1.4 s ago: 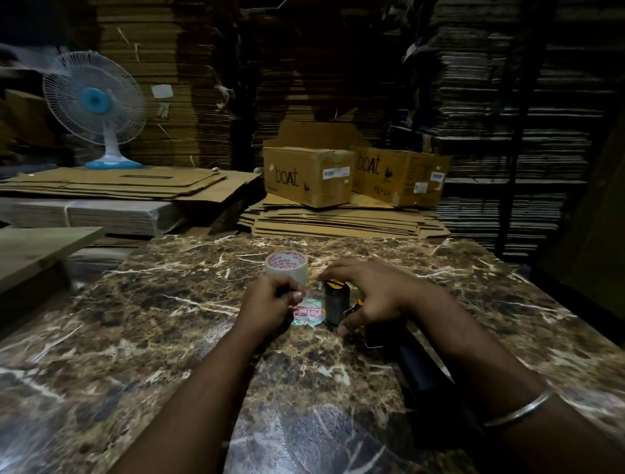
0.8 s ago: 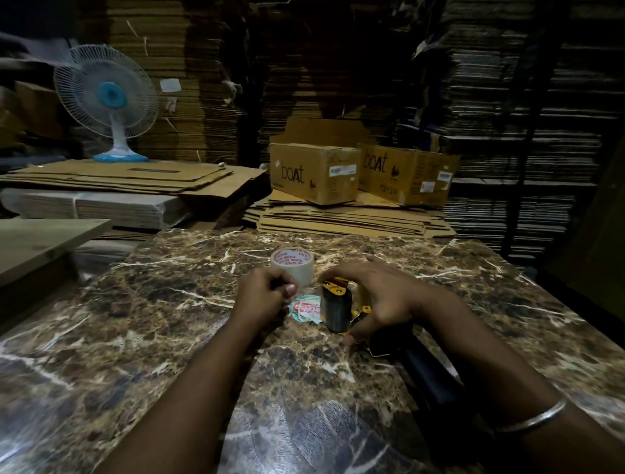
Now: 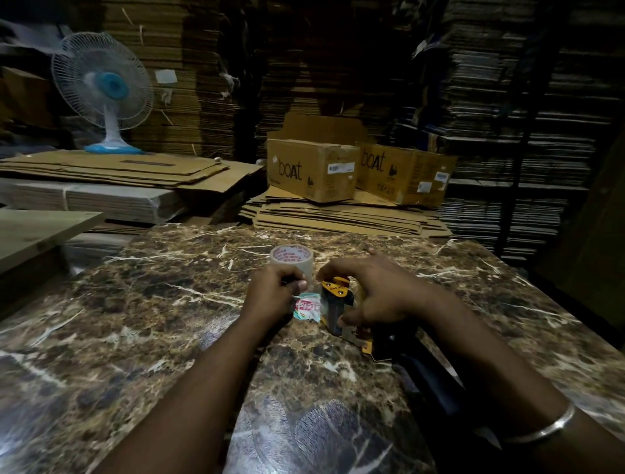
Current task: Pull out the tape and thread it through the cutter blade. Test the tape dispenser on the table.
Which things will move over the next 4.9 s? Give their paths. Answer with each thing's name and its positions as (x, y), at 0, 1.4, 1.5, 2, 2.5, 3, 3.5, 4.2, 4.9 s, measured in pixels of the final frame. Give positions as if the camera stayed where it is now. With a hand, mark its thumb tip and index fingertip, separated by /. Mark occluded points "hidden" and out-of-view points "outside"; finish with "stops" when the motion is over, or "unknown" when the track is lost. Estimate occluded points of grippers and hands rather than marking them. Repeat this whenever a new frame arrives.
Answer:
yellow and black tape dispenser with tape roll: (369, 323) (374, 319) (373, 317) (374, 317) (374, 317) (374, 317) (375, 319) (358, 309) (344, 271)
left hand: (303, 286)/(306, 281) (299, 283)/(310, 287) (294, 286)/(307, 289) (298, 280)/(306, 284) (284, 287)/(287, 292) (305, 288)/(308, 295) (298, 298)/(301, 303) (285, 291)/(286, 291) (261, 307)/(278, 315)
right hand: (336, 319)/(318, 271) (351, 328)/(352, 302) (353, 327)/(349, 303) (305, 285)/(319, 275) (313, 283)/(319, 280) (309, 278)/(327, 280) (366, 274)/(390, 268) (331, 337)/(341, 350) (360, 302)/(375, 299)

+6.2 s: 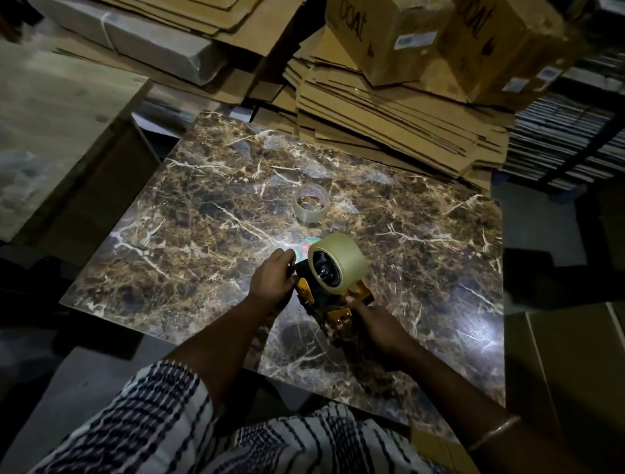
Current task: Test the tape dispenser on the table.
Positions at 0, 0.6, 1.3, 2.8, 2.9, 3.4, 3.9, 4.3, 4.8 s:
yellow and black tape dispenser with tape roll: (334, 287) (341, 303) (371, 332) (328, 320) (327, 320) (334, 324) (358, 342) (372, 345) (373, 347)
left hand: (294, 279)/(292, 269) (298, 278)/(299, 284) (304, 298)/(306, 292) (318, 310)/(315, 286) (317, 310)/(315, 289) (315, 309)/(319, 286) (332, 320)/(340, 309) (338, 329)/(349, 320) (348, 329)/(355, 307)
right hand: (345, 295)/(354, 328) (361, 312)/(359, 341) (402, 347)/(395, 358) (353, 332)/(361, 345) (353, 332)/(352, 340) (361, 337)/(352, 316) (380, 358)/(390, 386) (396, 363)/(395, 385) (401, 363)/(405, 387)

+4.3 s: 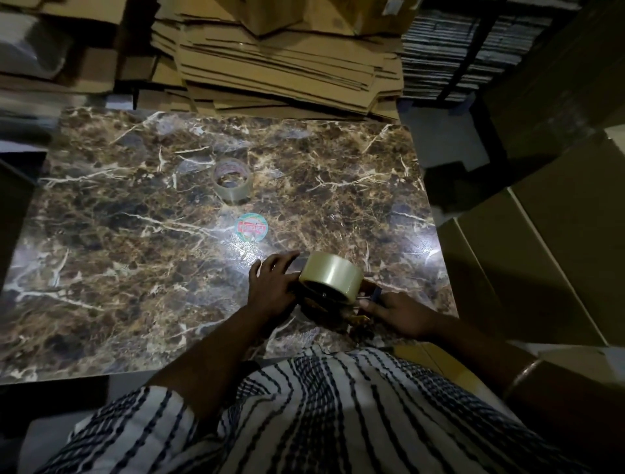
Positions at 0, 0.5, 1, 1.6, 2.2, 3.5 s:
yellow and black tape dispenser with tape roll: (334, 292) (336, 294) (333, 294) (378, 254) (366, 250) (357, 240)
left hand: (300, 290)/(308, 278) (309, 287)/(310, 265) (302, 291)/(312, 275) (320, 286)/(318, 267) (321, 295)/(319, 265) (306, 285)/(283, 253)
right hand: (356, 299)/(363, 318) (360, 297)/(372, 316) (359, 298)/(382, 318) (400, 252)/(394, 293) (378, 248)/(367, 287) (350, 273)/(358, 257)

